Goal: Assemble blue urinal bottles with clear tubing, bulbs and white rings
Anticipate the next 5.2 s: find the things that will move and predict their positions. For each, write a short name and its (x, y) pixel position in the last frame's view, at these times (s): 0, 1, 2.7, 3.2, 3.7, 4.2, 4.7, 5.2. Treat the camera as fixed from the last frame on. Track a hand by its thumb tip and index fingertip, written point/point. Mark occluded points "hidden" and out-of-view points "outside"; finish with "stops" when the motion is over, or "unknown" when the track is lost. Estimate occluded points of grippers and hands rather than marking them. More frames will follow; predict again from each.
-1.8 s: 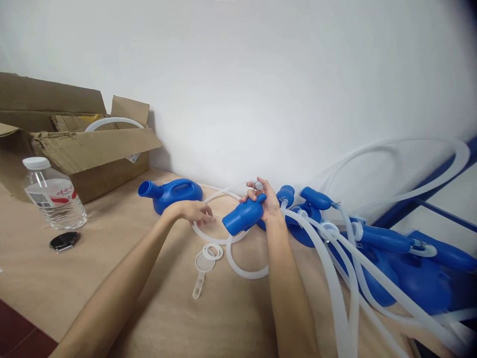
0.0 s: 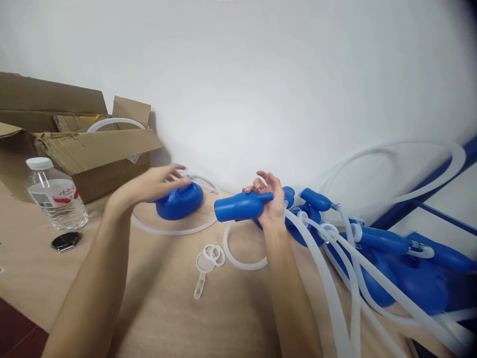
blue urinal bottle: (180, 202) (180, 202) (167, 200) (171, 194) stops
blue bulb attachment: (239, 207) (187, 181) (171, 175) (173, 177) (169, 173) (165, 169) stops
blue urinal bottle: (259, 221) (259, 221) (259, 221) (259, 221) (263, 214) (248, 226) (245, 228) (244, 229)
blue bulb attachment: (288, 196) (288, 196) (288, 196) (288, 196) (283, 196) (258, 199) (254, 200) (247, 200)
clear tubing: (320, 263) (320, 263) (320, 263) (320, 263) (391, 290) (428, 296) (427, 283) (409, 278)
left hand: (188, 183)/(187, 173) (186, 180)/(179, 168) (159, 166)/(163, 163) (159, 199)/(163, 162) unknown
right hand: (267, 171)/(260, 173) (235, 224)/(236, 206) (178, 216)/(187, 196) (240, 213)/(250, 201) (291, 220)/(288, 217) (279, 228)/(268, 225) (259, 209)/(265, 194) (254, 211)/(254, 195)

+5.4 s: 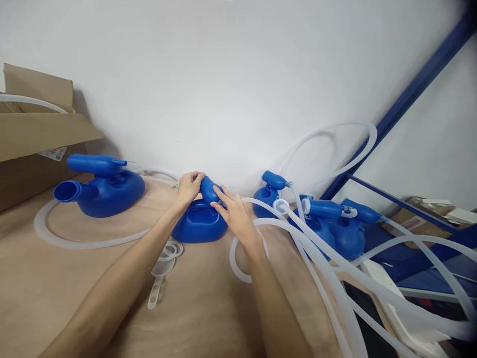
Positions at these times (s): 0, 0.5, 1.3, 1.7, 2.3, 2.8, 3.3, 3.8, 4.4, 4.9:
blue urinal bottle: (199, 223) (196, 223) (197, 226) (206, 224) (207, 233) (210, 241) (205, 239) stops
blue bulb attachment: (210, 191) (210, 190) (213, 192) (223, 190) (223, 197) stops
clear tubing: (319, 257) (318, 255) (323, 238) (326, 237) (337, 238) (340, 242) (341, 243) (338, 242) (339, 243) (343, 241)
clear cap with strap: hidden hidden (188, 197) (165, 233) (161, 240) stops
white ring: hidden hidden hidden hidden hidden (196, 190) (165, 219) (155, 227) (140, 263) (140, 263)
left hand: (205, 173)/(207, 179) (196, 182)/(195, 178) (199, 192)/(195, 194) (184, 215)/(183, 212) (214, 181)/(207, 190) (205, 176)/(193, 190) (182, 224)/(171, 221) (175, 232)/(171, 227) (215, 190)/(212, 183) (216, 188)/(211, 186)
right hand: (212, 202)/(212, 185) (218, 199)/(217, 185) (223, 200)/(220, 187) (231, 199)/(229, 186) (235, 206)/(230, 191) (238, 205)/(233, 194) (233, 207)/(240, 207) (237, 201)/(238, 204) stops

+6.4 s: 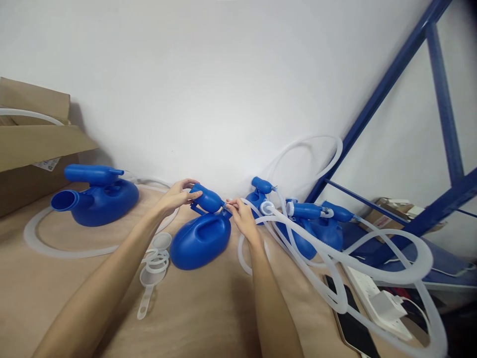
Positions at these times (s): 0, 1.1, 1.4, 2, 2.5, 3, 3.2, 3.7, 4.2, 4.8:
blue bulb attachment: (208, 199) (202, 184) (197, 182) (195, 183) (185, 179) (194, 187) (195, 187) (200, 188) (201, 196) (210, 209)
clear tubing: (312, 240) (303, 240) hidden hidden hidden hidden hidden (347, 244) (322, 263) (307, 256)
left hand: (207, 192)/(201, 184) (201, 180)/(195, 166) (195, 168)/(186, 163) (193, 162)/(181, 165) (185, 158)/(174, 161) (177, 157)/(186, 158) (174, 155)/(186, 159) (179, 159)/(189, 164) (195, 173)/(200, 176) (208, 202)/(204, 191)
right hand: (227, 204)/(226, 206) (227, 192)/(229, 192) (227, 191)/(225, 192) (224, 194)/(220, 195) (225, 197)/(222, 198) (209, 206)/(214, 190) (210, 204)/(219, 196) (213, 200)/(236, 212) (230, 210)/(232, 205) (224, 215)/(221, 208)

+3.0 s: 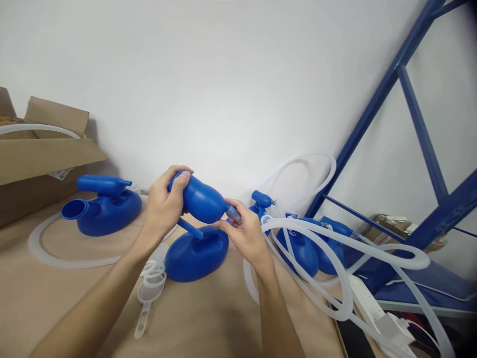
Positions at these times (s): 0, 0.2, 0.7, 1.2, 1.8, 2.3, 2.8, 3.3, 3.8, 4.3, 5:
blue urinal bottle: (197, 255) (197, 255) (197, 255) (197, 255) (199, 260) (197, 266) (196, 263) (197, 266) (198, 266) (198, 267) (199, 260)
blue bulb attachment: (200, 199) (201, 199) (205, 200) (204, 208) (212, 221) (215, 224) stops
clear tubing: (322, 243) (326, 246) (327, 246) (312, 270) (303, 267) (308, 279) (253, 273) (279, 291) (275, 332) (294, 321) (258, 341)
left hand: (188, 172)/(194, 173) (186, 170)/(195, 173) (189, 173)/(196, 177) (200, 186)/(203, 189) (210, 213)/(206, 203) (208, 246)/(208, 205) (208, 245)/(209, 205) (205, 249)/(213, 208) (205, 247)/(211, 207) (205, 247)/(214, 208) (200, 239)/(211, 206)
right hand: (213, 217)/(218, 202) (214, 216)/(222, 208) (216, 212)/(238, 224) (231, 223)/(233, 218) (225, 228)/(222, 221) (229, 225)/(222, 220) (229, 229)/(225, 225) (246, 244)/(231, 221) (248, 237)/(236, 222) (249, 229)/(236, 224) (258, 227)/(249, 205)

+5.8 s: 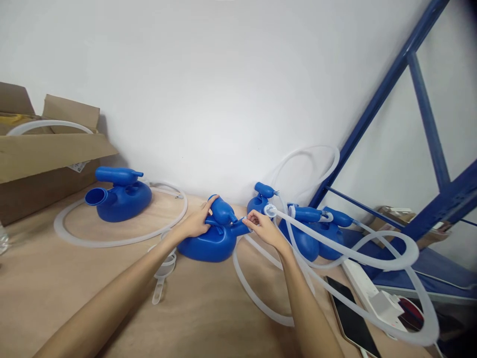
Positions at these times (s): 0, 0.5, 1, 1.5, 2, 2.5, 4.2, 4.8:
blue urinal bottle: (207, 242) (207, 242) (207, 242) (207, 232) (206, 202) (200, 200) stops
blue bulb attachment: (223, 211) (222, 211) (222, 213) (218, 203) (212, 181) stops
clear tubing: (261, 306) (261, 306) (261, 306) (261, 306) (261, 306) (261, 306) (137, 178) (161, 225)
white ring: (245, 220) (248, 225) (248, 224) (258, 215) (215, 254) (176, 238) (167, 234) (167, 234)
left hand: (206, 225)/(216, 195) (206, 225)/(216, 195) (204, 225)/(218, 196) (203, 216)/(210, 189) (207, 192)/(203, 172) (189, 203)/(194, 194) unknown
right hand: (242, 217)/(248, 225) (242, 215)/(252, 225) (244, 215)/(252, 227) (261, 216)/(263, 228) (215, 257)/(219, 258) (179, 244)/(177, 241) (133, 184)/(135, 174) (206, 220)/(208, 217)

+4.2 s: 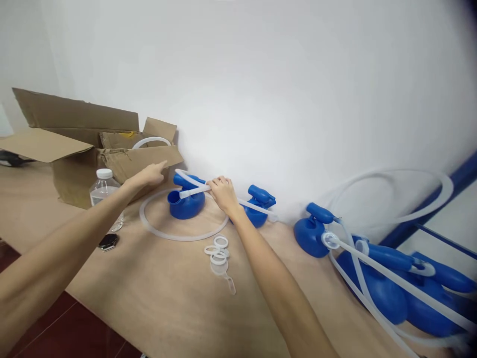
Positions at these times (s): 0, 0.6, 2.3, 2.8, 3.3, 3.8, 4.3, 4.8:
clear tubing: (205, 187) (213, 230) (182, 233) stops
blue urinal bottle with bulb: (312, 234) (312, 234) (314, 233) (292, 250) (284, 267) stops
clear tubing: (406, 285) (406, 285) (475, 332) (383, 350) outside outside outside outside
white ring: hidden hidden hidden hidden hidden (270, 225) (278, 225) (280, 224)
right hand: (204, 193)/(204, 184) (255, 234)/(256, 231) (321, 234)/(325, 227) (323, 285)/(310, 267) (292, 247)/(300, 225) (293, 246)/(300, 225) stops

